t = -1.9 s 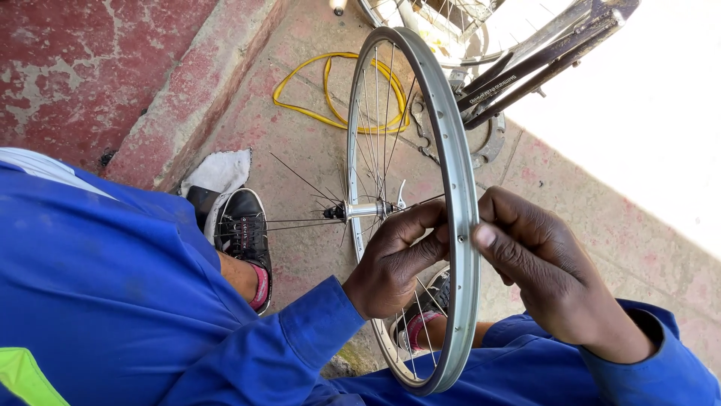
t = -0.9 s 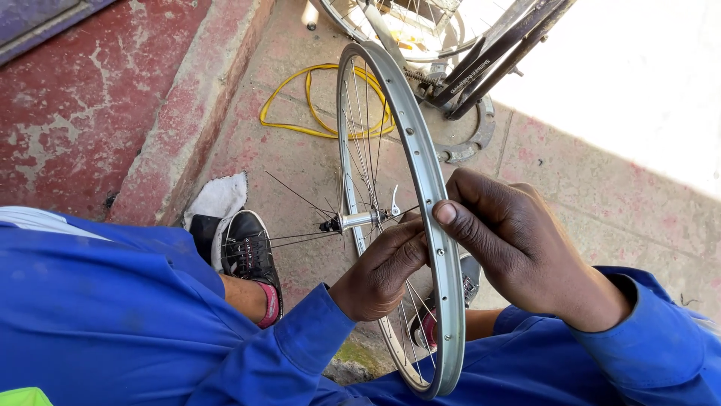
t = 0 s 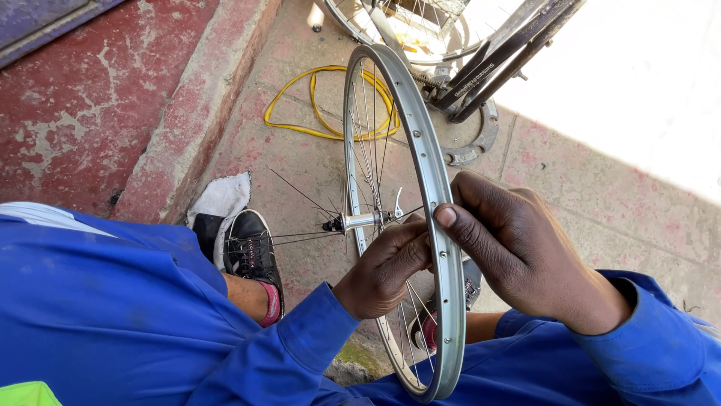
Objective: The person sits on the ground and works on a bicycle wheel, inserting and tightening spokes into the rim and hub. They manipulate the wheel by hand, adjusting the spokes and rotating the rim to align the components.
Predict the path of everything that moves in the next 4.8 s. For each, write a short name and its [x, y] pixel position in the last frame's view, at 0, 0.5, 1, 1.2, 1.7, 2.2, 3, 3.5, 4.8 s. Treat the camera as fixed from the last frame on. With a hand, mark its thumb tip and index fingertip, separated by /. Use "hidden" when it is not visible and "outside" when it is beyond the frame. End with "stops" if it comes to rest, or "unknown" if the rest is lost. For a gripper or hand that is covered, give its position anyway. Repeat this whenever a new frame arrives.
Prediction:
silver spoked bicycle wheel: [400, 219] [400, 219] [400, 219] [400, 219] [400, 220] [400, 222] [400, 226] [397, 224] [390, 235]
left hand: [433, 244]/[444, 252] [431, 247]/[452, 247] [430, 250]/[458, 231] [432, 248]/[448, 249] [430, 253]/[452, 247] [434, 252]/[453, 255] [429, 218]/[430, 214] [415, 193]/[427, 188] [405, 202]/[419, 200]
right hand: [439, 210]/[454, 241] [438, 211]/[455, 241] [441, 210]/[455, 238] [440, 209]/[453, 238] [447, 206]/[448, 238] [446, 206]/[454, 244] [439, 225]/[436, 262] [441, 235]/[433, 274] [472, 213]/[481, 203]

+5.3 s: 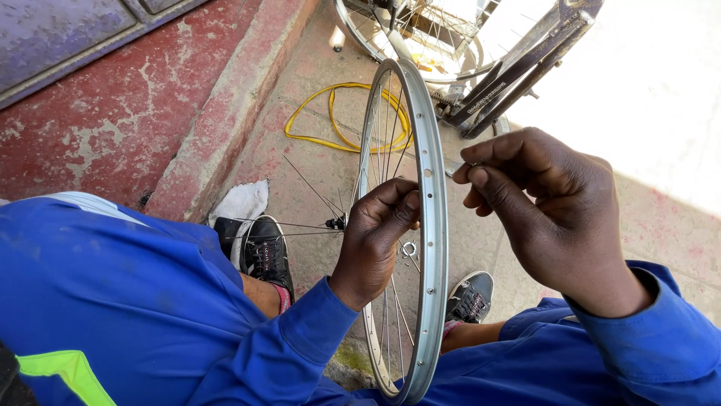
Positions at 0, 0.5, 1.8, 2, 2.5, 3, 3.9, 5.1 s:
left hand: [417, 201]/[430, 203] [423, 207]/[435, 209] [423, 210]/[435, 209] [422, 210]/[434, 210] [428, 218]/[440, 213] [429, 219]/[439, 214] [432, 223]/[440, 219] [432, 220]/[443, 215]
right hand: [476, 178]/[472, 163] [441, 208]/[440, 206] [446, 225]/[442, 216] [443, 226]/[442, 216] [433, 225]/[450, 226] [439, 230]/[452, 227] [438, 225]/[450, 222] [440, 227]/[452, 230]

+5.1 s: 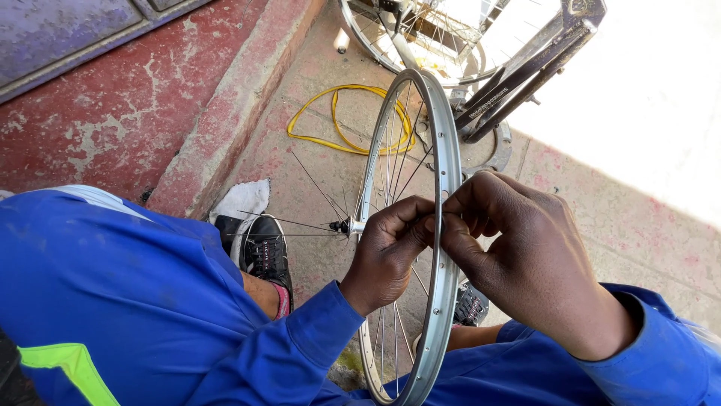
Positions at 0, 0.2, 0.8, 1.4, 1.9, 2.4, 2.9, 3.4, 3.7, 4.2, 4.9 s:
right hand: [446, 234]/[459, 238] [446, 231]/[456, 233] [450, 234]/[460, 234] [446, 241]/[456, 243] [447, 234]/[457, 234] [449, 233]/[457, 231] [450, 241]/[456, 240] [456, 243]/[454, 242] [458, 243]/[458, 238] [457, 239]/[457, 236] [452, 241]/[454, 238]

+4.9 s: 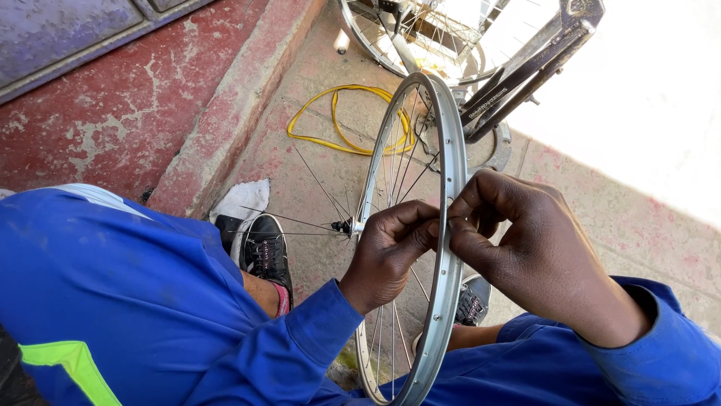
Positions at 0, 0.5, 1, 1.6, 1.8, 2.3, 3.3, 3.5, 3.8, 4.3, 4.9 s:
left hand: [441, 232]/[449, 226] [438, 237]/[450, 227] [436, 232]/[448, 227] [426, 238]/[443, 225] [431, 234]/[447, 229] [421, 237]/[449, 218] [421, 230]/[448, 227] [424, 237]/[439, 231] [419, 238]/[447, 229] [420, 239]/[442, 227] [419, 230]/[443, 231]
right hand: [453, 238]/[455, 235] [453, 240]/[458, 236] [452, 237]/[470, 207] [455, 232]/[463, 215] [456, 236]/[463, 216] [450, 241]/[461, 222] [451, 244]/[460, 226] [451, 241]/[463, 225] [453, 241]/[464, 226] [452, 242]/[465, 226] [449, 243]/[459, 228]

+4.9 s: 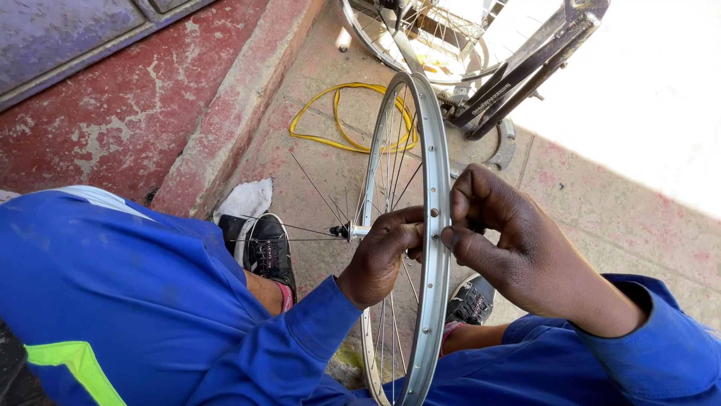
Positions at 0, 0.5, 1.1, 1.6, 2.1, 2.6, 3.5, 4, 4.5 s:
silver spoked bicycle wheel: [404, 238] [406, 236] [406, 237] [395, 224] [401, 223] [435, 194] [466, 149] [461, 160] [468, 162]
left hand: [420, 230]/[444, 230] [415, 228]/[443, 214] [416, 229]/[444, 217] [405, 192]/[412, 182] [400, 184]/[406, 175] [396, 202]/[388, 184] [430, 183]/[421, 173] [432, 179]/[418, 174] [442, 175]/[424, 176]
right hand: [450, 243]/[459, 228] [452, 235]/[454, 230] [450, 233]/[454, 232] [413, 295]/[441, 289] [454, 236]/[480, 242] [482, 169]/[508, 165] [523, 124]/[541, 109] [521, 123]/[542, 114] [534, 131]/[563, 128]

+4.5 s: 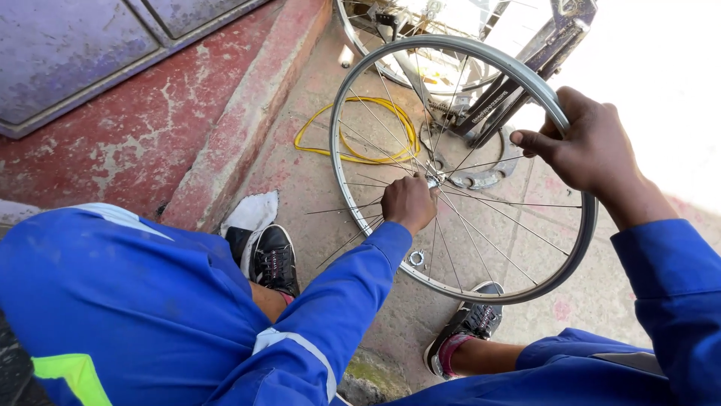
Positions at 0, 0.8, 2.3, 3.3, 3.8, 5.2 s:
silver spoked bicycle wheel: [455, 173] [403, 174] [390, 175] [379, 201] [391, 168] [373, 163]
left hand: [434, 188]/[417, 190] [394, 190]/[380, 196] [370, 215]/[367, 216] [376, 142]/[368, 123] [386, 114]/[423, 77] [400, 154]/[403, 138]
right hand: [513, 138]/[542, 133] [436, 139]/[466, 126] [447, 125]/[470, 130] [429, 150]/[454, 146] [413, 250]/[420, 249] [445, 180]/[455, 183]

